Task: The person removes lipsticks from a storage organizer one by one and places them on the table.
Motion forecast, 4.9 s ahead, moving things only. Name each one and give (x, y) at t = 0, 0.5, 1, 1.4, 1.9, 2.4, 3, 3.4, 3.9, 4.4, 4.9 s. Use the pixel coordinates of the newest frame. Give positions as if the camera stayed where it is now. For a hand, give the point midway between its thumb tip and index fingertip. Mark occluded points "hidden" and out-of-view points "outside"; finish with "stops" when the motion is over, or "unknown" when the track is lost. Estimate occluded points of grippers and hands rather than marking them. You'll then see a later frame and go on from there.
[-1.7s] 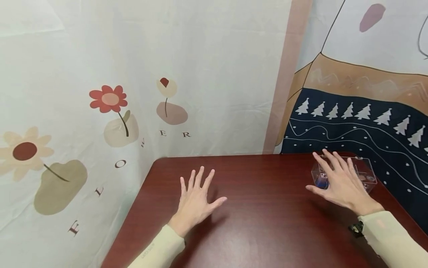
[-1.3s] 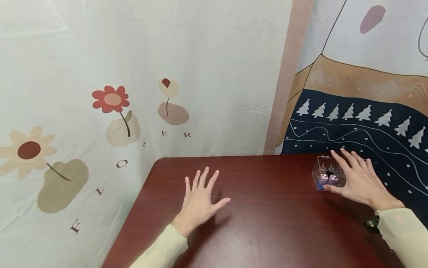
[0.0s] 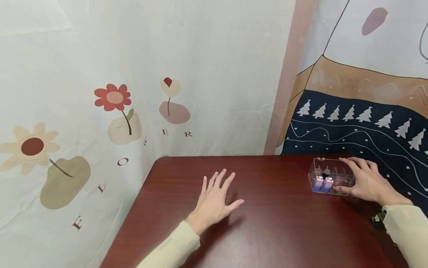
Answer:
clear plastic lipstick organizer: (338, 177) (326, 182) (307, 185) (295, 186) (278, 190) (265, 194) (254, 196) (250, 196) stops
black lipstick: (324, 176) (312, 179) (292, 185) (281, 187) (266, 191) (252, 194) (241, 195) (238, 195) stops
translucent rose-brown lipstick: hidden (305, 176) (285, 181) (274, 184) (257, 188) (244, 192) (233, 194) (229, 193) stops
pink and blue gradient lipstick: (318, 184) (304, 187) (285, 193) (275, 195) (258, 199) (245, 203) (234, 204) (230, 204) stops
left hand: (233, 187) (233, 187) (235, 188) (239, 188) (242, 189) (240, 190) (231, 191) (226, 192) (226, 191) (228, 191) (231, 187)
right hand: (335, 175) (325, 177) (304, 183) (292, 184) (278, 187) (265, 190) (254, 192) stops

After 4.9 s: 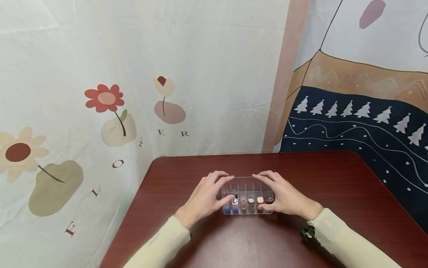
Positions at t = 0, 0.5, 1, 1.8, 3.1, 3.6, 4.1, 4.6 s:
black lipstick: (236, 196) (236, 196) (236, 196) (235, 193) (235, 193) (229, 185) (218, 181) (212, 179)
left hand: (228, 188) (230, 191) (231, 192) (231, 194) (229, 187) (222, 179) (211, 175) (204, 174)

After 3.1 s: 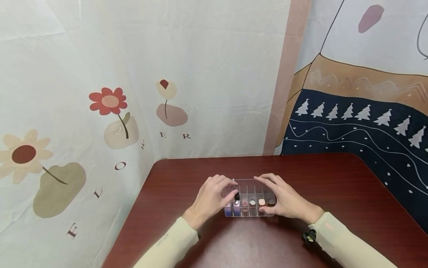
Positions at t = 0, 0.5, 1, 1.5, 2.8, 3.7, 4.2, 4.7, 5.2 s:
black lipstick: (237, 194) (231, 186) (220, 182) (214, 181) (217, 192) stops
left hand: (230, 189) (224, 181) (212, 176) (206, 176) (211, 187) (214, 185) (220, 190) (223, 193) (224, 195)

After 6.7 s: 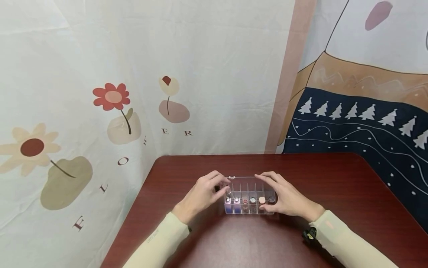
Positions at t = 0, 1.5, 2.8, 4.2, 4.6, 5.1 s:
translucent rose-brown lipstick: (227, 188) (214, 183) (207, 187) (208, 186) (208, 186) hidden
left hand: (223, 186) (204, 178) (201, 182) (203, 181) (208, 185) (216, 192)

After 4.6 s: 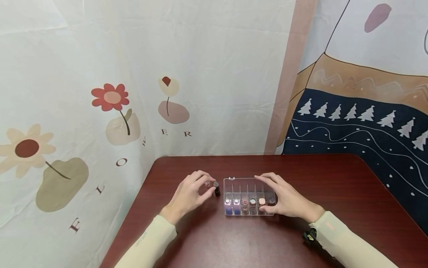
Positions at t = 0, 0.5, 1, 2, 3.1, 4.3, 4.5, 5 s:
pink and blue gradient lipstick: (228, 206) (228, 206) (228, 206) (228, 206) (229, 206) (218, 190) (213, 189) (202, 188)
left hand: (208, 186) (216, 194) (221, 200) (224, 204) (225, 204) (211, 187) (207, 188) (195, 187)

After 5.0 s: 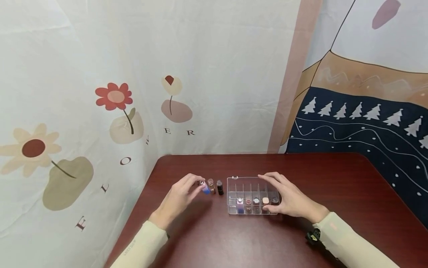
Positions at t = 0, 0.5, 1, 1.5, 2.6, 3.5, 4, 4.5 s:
left hand: (198, 186) (195, 184) (197, 184) (198, 182) (207, 186) (232, 197) (235, 202) (235, 202)

